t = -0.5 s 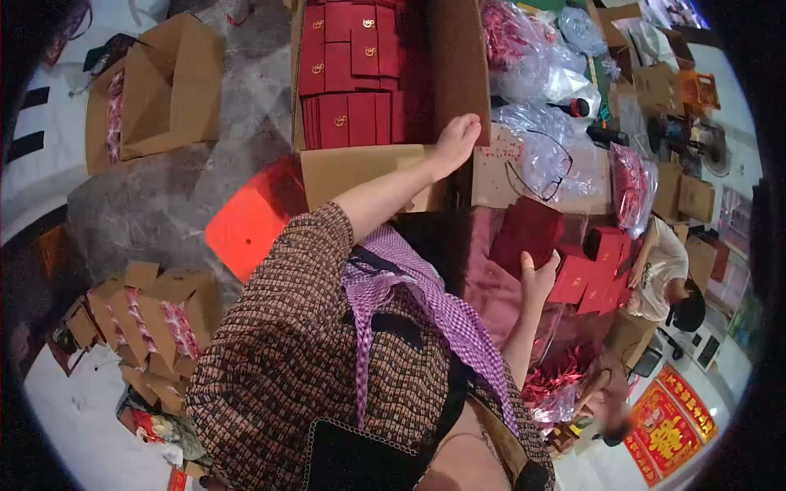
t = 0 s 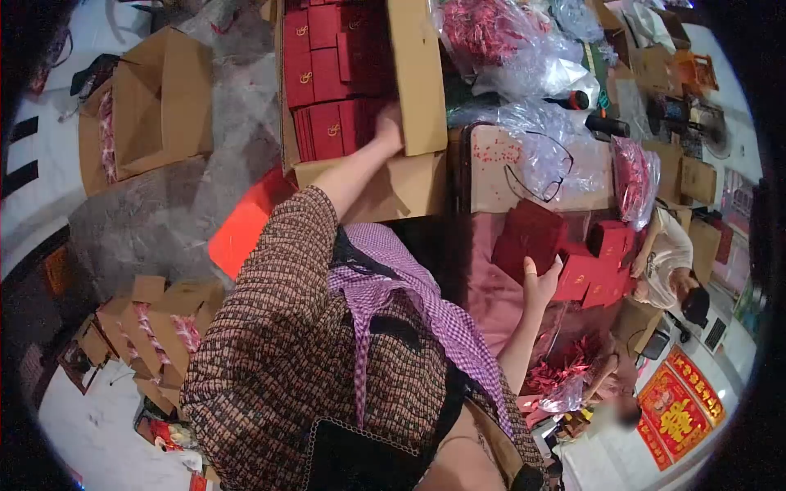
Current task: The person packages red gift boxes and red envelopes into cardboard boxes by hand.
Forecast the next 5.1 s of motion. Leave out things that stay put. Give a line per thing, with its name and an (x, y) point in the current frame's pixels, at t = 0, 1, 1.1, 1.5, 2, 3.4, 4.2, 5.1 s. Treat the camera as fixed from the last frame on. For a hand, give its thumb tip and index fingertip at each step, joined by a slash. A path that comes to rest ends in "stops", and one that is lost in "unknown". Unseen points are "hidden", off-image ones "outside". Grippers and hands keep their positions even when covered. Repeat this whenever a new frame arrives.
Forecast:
stack of red envelopes with gold logo: (528, 241) (529, 239) (531, 239) (531, 240) (534, 241) (552, 285) (564, 294) (543, 289)
left hand: (411, 113)/(412, 108) (356, 129)/(349, 125) (353, 121)/(348, 113) (350, 121)/(348, 107) (349, 139)/(347, 134) (536, 296)/(547, 297) (552, 308)/(572, 246) (529, 294)/(566, 256)
right hand: (530, 258)/(555, 253) (533, 257)/(559, 253) (533, 257)/(559, 253) (533, 258)/(559, 254) (533, 259)/(560, 253) (542, 301)/(555, 285) (540, 319)/(568, 307) (540, 315)/(559, 297)

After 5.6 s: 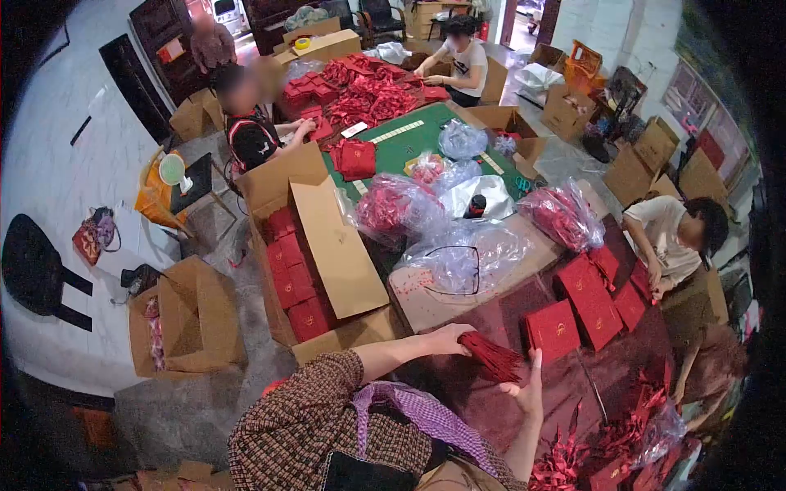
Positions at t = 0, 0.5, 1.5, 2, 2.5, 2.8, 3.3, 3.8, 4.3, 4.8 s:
stack of red envelopes with gold logo: (494, 356) (492, 345) (486, 341) (459, 368) (463, 395) (488, 381) (497, 368) (494, 364) (496, 363) (507, 365)
left hand: (470, 355)/(477, 337) (478, 355)/(482, 328) (481, 332)/(482, 309) (460, 352)/(467, 342) (472, 379)/(475, 370) (479, 375)/(485, 365) (484, 364)/(486, 354) (482, 361)/(483, 352) (483, 360)/(487, 350) (497, 357)/(502, 346)
right hand: (497, 390)/(538, 348) (486, 368)/(516, 345) (498, 347)/(515, 335) (473, 376)/(487, 365) (483, 405)/(488, 396) (508, 387)/(508, 381) (508, 372)/(525, 366) (499, 358)/(512, 346) (502, 358)/(514, 347) (507, 385)/(513, 375)

